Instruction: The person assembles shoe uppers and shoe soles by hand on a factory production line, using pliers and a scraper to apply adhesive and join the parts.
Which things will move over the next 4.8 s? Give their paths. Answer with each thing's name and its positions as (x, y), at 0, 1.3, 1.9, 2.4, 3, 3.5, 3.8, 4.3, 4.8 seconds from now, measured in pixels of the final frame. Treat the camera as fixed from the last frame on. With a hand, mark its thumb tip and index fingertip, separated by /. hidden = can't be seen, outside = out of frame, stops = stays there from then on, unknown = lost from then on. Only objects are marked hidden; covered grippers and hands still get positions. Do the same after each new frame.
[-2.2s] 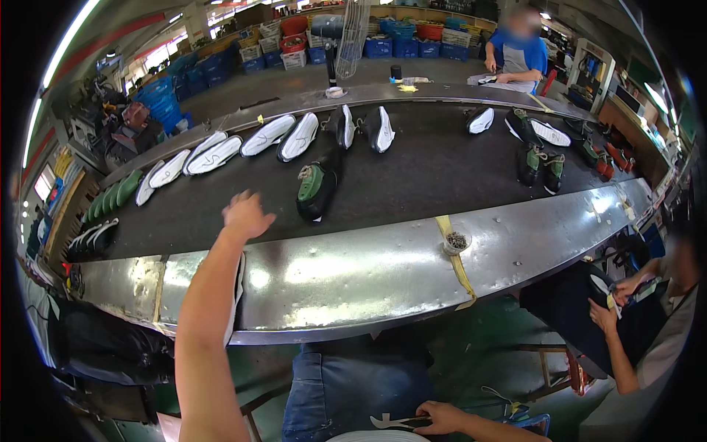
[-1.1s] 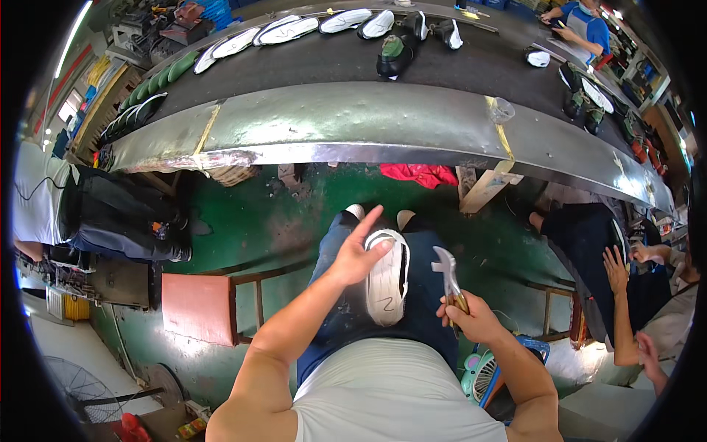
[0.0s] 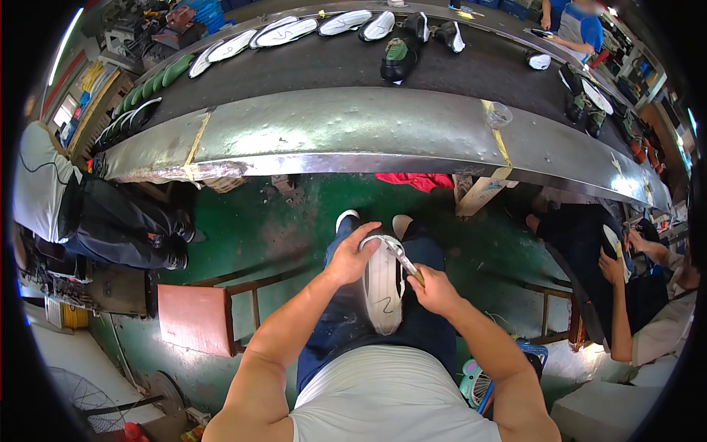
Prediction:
metal lasting pliers: (405, 262) (429, 260) (419, 272) (383, 262) (428, 244) (442, 293) (421, 297) (408, 300) (422, 274)
black shoe with white underside on green last: (382, 283) (391, 287) (395, 302) (389, 277) (389, 277) (403, 284) (410, 287) (400, 280) (404, 281)
left hand: (378, 242)/(379, 223) (382, 304)/(394, 275) (375, 321)/(392, 295) (386, 293)/(377, 250) (374, 261)/(378, 261) (393, 308)/(384, 271) (397, 309)/(388, 277) (375, 269)/(379, 269) (394, 280)/(396, 257)
right hand: (409, 278)/(411, 267) (410, 284)/(415, 267) (404, 293)/(403, 264) (398, 299)/(392, 244) (400, 271)/(411, 256) (444, 318)/(447, 309) (436, 309)/(436, 293) (419, 321)/(417, 305) (435, 294)/(437, 280)

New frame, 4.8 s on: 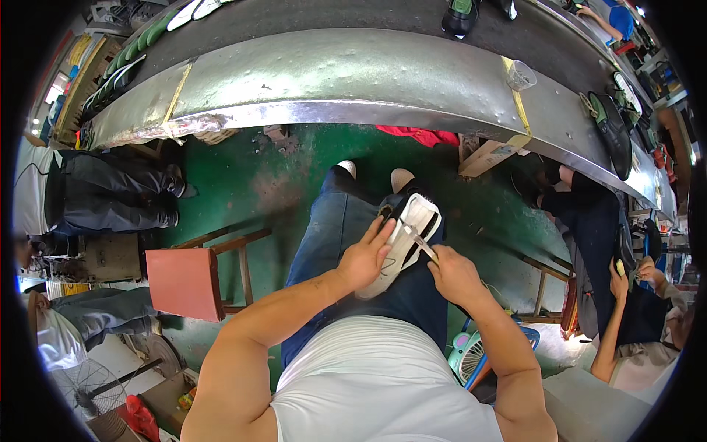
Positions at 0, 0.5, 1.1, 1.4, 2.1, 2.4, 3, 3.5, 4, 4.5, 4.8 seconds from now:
metal lasting pliers: (420, 241) (417, 229) (421, 250) (454, 262) (428, 264) (420, 254) (424, 252) (404, 260) (435, 232) (418, 274) (405, 276)
black shoe with white underside on green last: (399, 245) (395, 245) (399, 245) (407, 224) (397, 247) (399, 250) (402, 250) (392, 243) stops
left hand: (388, 245)/(391, 219) (391, 257)/(401, 229) (377, 284)/(376, 233) (383, 243)/(379, 186) (388, 245)/(382, 229) (388, 242)/(384, 242) (390, 234)/(384, 235) (390, 228)/(386, 215) (407, 232)/(394, 219) (411, 234)/(388, 221) (406, 234)/(385, 219)
right hand: (431, 265)/(436, 250) (420, 246)/(429, 243) (424, 272)/(426, 275) (439, 287)/(438, 273) (436, 289)/(435, 276) (424, 280)/(424, 272) (433, 279)/(438, 279) (402, 277)/(405, 273) (436, 254)/(435, 261) (433, 298)/(430, 284) (420, 291)/(423, 281)

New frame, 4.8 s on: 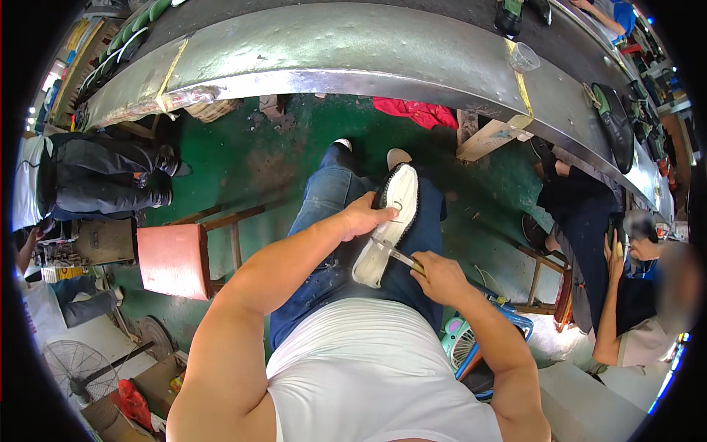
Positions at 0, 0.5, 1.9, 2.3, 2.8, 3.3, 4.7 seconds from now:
metal lasting pliers: (399, 255) (406, 269) (429, 256) (414, 274) (414, 274) (414, 274) hidden
black shoe with white underside on green last: (387, 225) (396, 226) (396, 157) (401, 104) (401, 91) (412, 76) (494, 7)
left hand: (401, 211)/(380, 197) (392, 239)/(375, 201) (355, 173)/(389, 162) (362, 85)/(415, 102) (364, 71)/(410, 85) (377, 59)/(425, 75) outside
right hand: (414, 271)/(417, 261) (423, 290)/(429, 279) (429, 269)/(428, 279) (436, 250)/(444, 228) (403, 114)/(403, 84) (462, 73)/(463, 51) (470, 99)/(484, 85)

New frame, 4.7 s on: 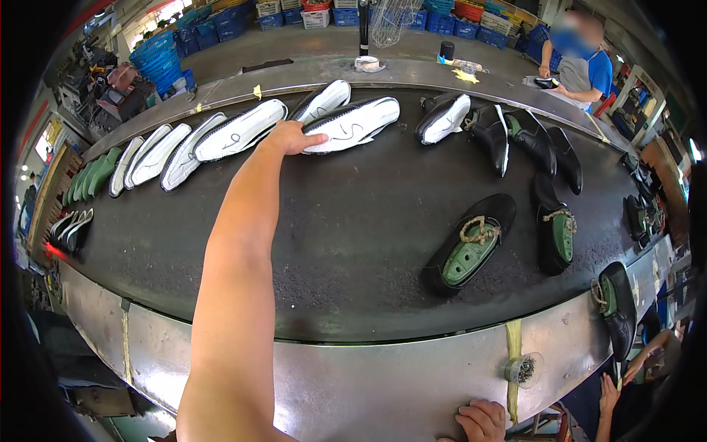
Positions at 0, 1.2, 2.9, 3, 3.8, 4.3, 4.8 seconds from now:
black shoe with white underside on green last: (349, 125) (260, 386) outside outside outside outside outside
left hand: (329, 140)/(300, 132) (300, 370)/(261, 307) outside outside outside outside outside
right hand: (442, 436)/(460, 415) outside outside outside outside outside outside

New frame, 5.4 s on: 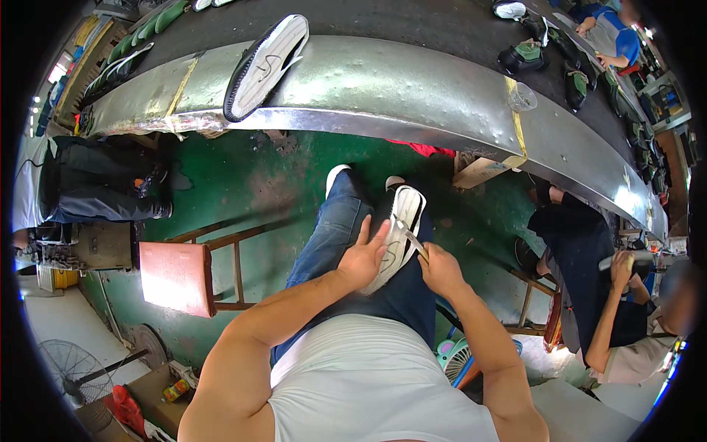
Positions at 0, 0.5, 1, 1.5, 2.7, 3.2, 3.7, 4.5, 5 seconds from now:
metal lasting pliers: (414, 241) (414, 210) (399, 224) (424, 253) (412, 268) (392, 264) (409, 262) (405, 287) (385, 291)
black shoe with white underside on green last: (394, 238) (386, 240) (384, 242) (389, 242) (391, 257) (377, 251) stops
left hand: (381, 244)/(381, 217) (376, 245)/(380, 221) (376, 259)/(380, 234) (370, 282)/(366, 234) (374, 256)/(373, 250) (372, 243)/(367, 229) (378, 248)/(382, 225) (385, 249)/(380, 234) (384, 248)/(376, 230)
right hand: (422, 258)/(426, 247) (419, 214)/(421, 227) (407, 238)/(415, 246) (425, 264)/(421, 273) (423, 285)/(427, 277) (396, 287)/(399, 281) (414, 280)/(408, 284) (419, 308)/(422, 299) (394, 304)/(396, 298)

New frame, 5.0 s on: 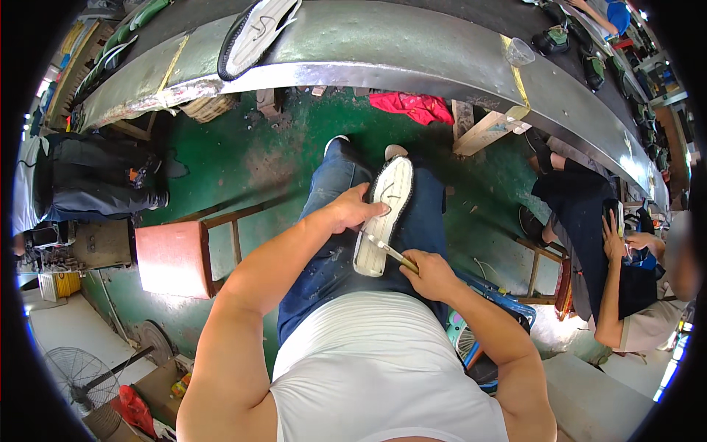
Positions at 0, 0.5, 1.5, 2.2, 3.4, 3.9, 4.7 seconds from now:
metal lasting pliers: (392, 253) (397, 262) (421, 248) (424, 238) (427, 232) (393, 227) (383, 197)
black shoe with white underside on green last: (383, 215) (384, 219) (388, 220) outside outside stops
black shoe with white underside on green last: (257, 32) (257, 32) (257, 32) hidden (339, 190) (358, 230) (352, 212)
left hand: (389, 208)/(379, 192) (390, 211)/(378, 196) (377, 257)/(363, 217) outside (341, 153)/(336, 105) (359, 188)/(362, 156) (346, 165)/(350, 147)
right hand: (403, 267)/(405, 261) (411, 281)/(416, 272) (425, 263)/(421, 270) (433, 241)/(415, 258) (422, 252)/(418, 254) (394, 254)/(389, 246) (394, 220)/(398, 215)

